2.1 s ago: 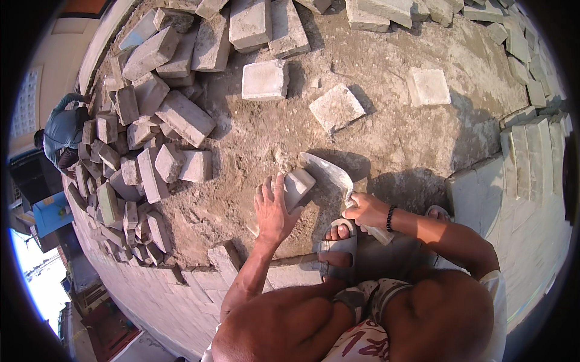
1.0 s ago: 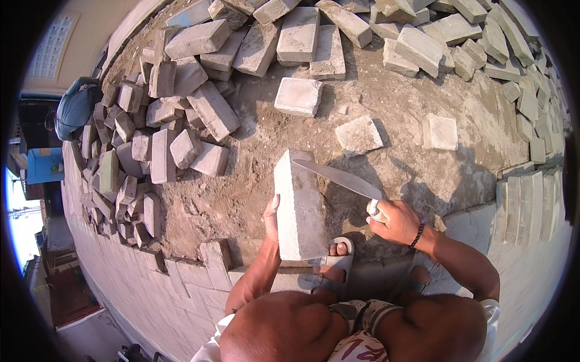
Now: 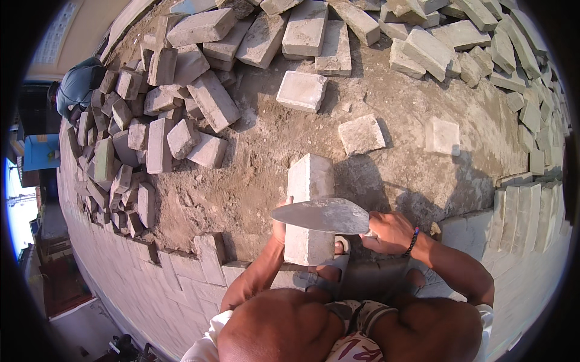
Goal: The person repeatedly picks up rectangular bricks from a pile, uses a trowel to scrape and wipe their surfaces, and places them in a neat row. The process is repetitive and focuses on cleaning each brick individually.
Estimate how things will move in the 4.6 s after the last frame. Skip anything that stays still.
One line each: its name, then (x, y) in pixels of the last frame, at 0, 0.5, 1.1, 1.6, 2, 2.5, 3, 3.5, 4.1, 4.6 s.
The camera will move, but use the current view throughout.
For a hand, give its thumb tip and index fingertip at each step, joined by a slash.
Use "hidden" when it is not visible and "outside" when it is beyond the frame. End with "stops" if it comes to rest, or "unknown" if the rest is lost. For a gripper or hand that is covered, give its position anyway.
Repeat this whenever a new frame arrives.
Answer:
metal trowel: (331, 217) (339, 247) (363, 165) (358, 160) (364, 175) (361, 163) (379, 168) (415, 221) (431, 287) (431, 301)
gray rectangular paving brick: (310, 208) (304, 203) (312, 201) (331, 197) (313, 208) (314, 208) (319, 211) (323, 186) (457, 213) (541, 235)
left hand: (287, 198)/(307, 193) (280, 194)/(301, 190) (286, 190)/(306, 183) (318, 190)/(316, 170) (289, 188)/(316, 186) (284, 192)/(311, 186) (292, 201)/(318, 192) (309, 211)/(327, 169) (449, 222)/(478, 238) (525, 258)/(537, 268)
right hand: (363, 234)/(364, 219) (372, 256)/(373, 242) (355, 224)/(350, 209) (346, 224)/(351, 198) (368, 229)/(371, 216) (369, 208)/(374, 200) (387, 212)/(394, 206) (412, 257)/(416, 253) (411, 307)/(412, 308) (415, 309)/(418, 307)

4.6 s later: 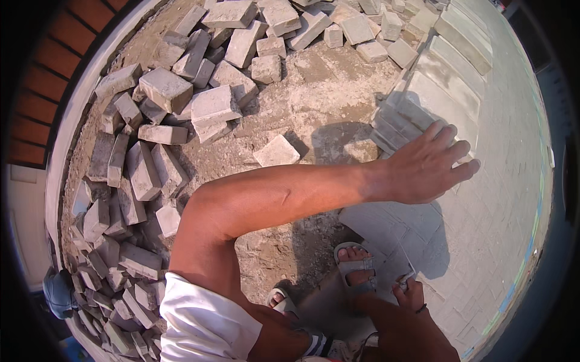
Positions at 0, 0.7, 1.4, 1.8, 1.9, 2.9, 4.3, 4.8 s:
metal trowel: (405, 267) (362, 237) (398, 255) (386, 232) (377, 231) (217, 251) (261, 254) (267, 244)
gray rectangular paving brick: (444, 122) (431, 121) stops
gray rectangular paving brick: (143, 170) (143, 170) (147, 178) (157, 227) (160, 235) (183, 250) stops
left hand: (438, 173)/(466, 164) (169, 201)/(141, 206) (162, 192)/(136, 195) (156, 226)/(130, 203) (162, 237)/(134, 211) (184, 260)/(146, 245) (169, 259)/(157, 252) (170, 259)/(159, 252)
right hand: (392, 286)/(398, 281) (358, 270)/(364, 260) (390, 276)/(398, 268) (389, 265)/(394, 256) (385, 266)/(390, 257) (252, 284)/(257, 270) (288, 277)/(293, 267) (295, 271)/(301, 260)

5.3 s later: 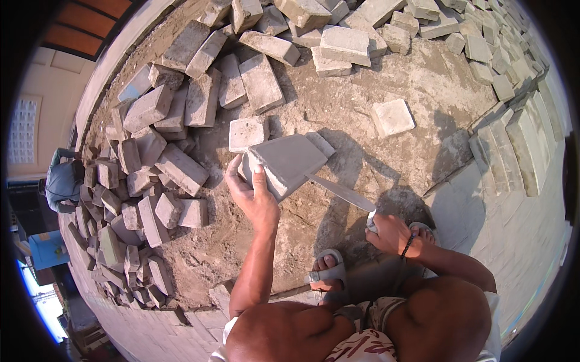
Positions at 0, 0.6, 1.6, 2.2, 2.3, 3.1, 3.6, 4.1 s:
metal trowel: (349, 195) (357, 189) (367, 198) (308, 200) (316, 180) (343, 153) (326, 180) (347, 153)
gray rectangular paving brick: (285, 166) (282, 165) (287, 161) (281, 169) (281, 171) (282, 181) (308, 178) (307, 183)
left hand: (256, 164)/(240, 155) (253, 165)/(239, 155) (262, 155)/(248, 145) (246, 184)/(230, 171) (249, 186)/(229, 172) (272, 196)/(235, 183) (315, 208)/(282, 188) (313, 216)/(283, 202)
right hand: (368, 234)/(376, 225) (374, 222)/(379, 215) (387, 240)/(389, 225) (345, 230)/(353, 218) (348, 214)/(355, 204) (352, 187)/(361, 180) (359, 214)/(367, 203) (363, 197)/(372, 187)

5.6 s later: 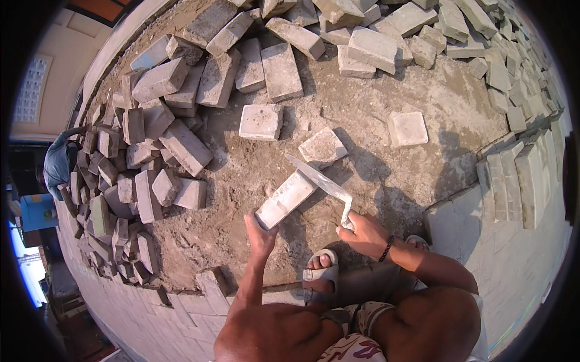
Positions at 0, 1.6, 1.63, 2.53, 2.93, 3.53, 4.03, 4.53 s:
metal trowel: (324, 183) (320, 181) (323, 179) (327, 171) (318, 186) (355, 172) (339, 162) (384, 144)
gray rectangular paving brick: (286, 199) (284, 200) (285, 199) (288, 199) (287, 199) (291, 197) (283, 163) (316, 159)
left hand: (276, 225)/(256, 209) (257, 217)/(262, 215) (258, 217)/(262, 215) (257, 216)/(262, 215) (246, 206)/(273, 207) (260, 211)/(251, 197) (270, 176)/(239, 152) (305, 194)/(321, 161)
right hand: (342, 227)/(351, 223) (336, 230)/(345, 224) (337, 229)/(346, 223) (338, 219)/(347, 215) (338, 225)/(346, 220) (360, 216)/(369, 213) (342, 206)/(352, 201) (375, 206)/(380, 202)

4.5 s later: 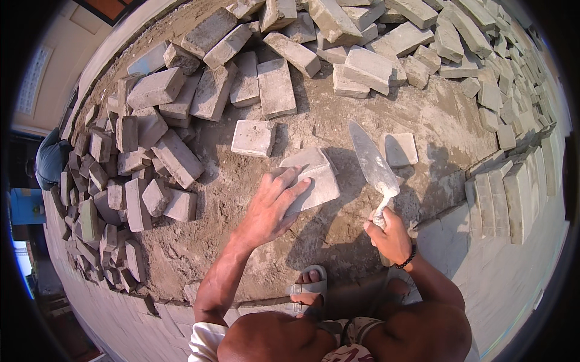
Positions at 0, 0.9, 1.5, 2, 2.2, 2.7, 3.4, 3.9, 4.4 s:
metal trowel: (375, 166) (347, 197) (357, 219) (416, 219) (439, 251) (437, 293) (440, 285) (449, 272) (449, 266)
gray rectangular paving brick: (308, 180) (304, 203) (306, 225) (348, 234) (384, 223) (453, 216) (454, 226) (465, 216) (464, 214)
left hand: (296, 213)/(313, 183) (291, 217)/(291, 209) (292, 260)/(280, 226) (329, 257)/(328, 230) (365, 235)/(364, 215) (446, 219)/(441, 214) (444, 236)/(433, 220) (457, 221)/(454, 213) (380, 243)/(389, 221)
right hand: (365, 226)/(369, 222) (349, 243)/(359, 241) (384, 244)/(390, 236) (413, 261)/(418, 258) (423, 285)/(425, 283) (414, 317)/(416, 320) (415, 302)/(411, 306) (424, 291)/(419, 296) (415, 290)/(417, 292)

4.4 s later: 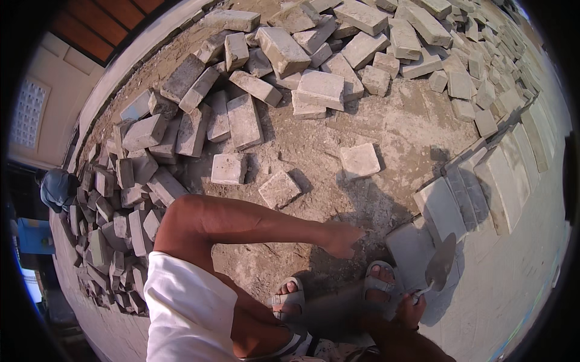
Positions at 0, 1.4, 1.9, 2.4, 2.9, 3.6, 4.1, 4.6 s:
metal trowel: (439, 267) (397, 290) (398, 267) (360, 222) (309, 205) (313, 214) (303, 180) (292, 142)
gray rectangular paving brick: (245, 121) (248, 122) (244, 170) (264, 203) (243, 199) (253, 188) stops
left hand: (350, 254)/(360, 232) (255, 137)/(234, 126) (238, 172)/(230, 135) (275, 216)/(258, 164) (278, 214)/(226, 180) (281, 212)/(244, 164) (276, 212)/(250, 158) (271, 218)/(250, 159)
right hand: (405, 296)/(407, 297) (389, 309)/(397, 304) (393, 296)/(401, 291) (355, 272)/(363, 266) (311, 240)/(318, 238) (352, 226)/(355, 213) (344, 188)/(346, 174) (337, 174)/(340, 160)

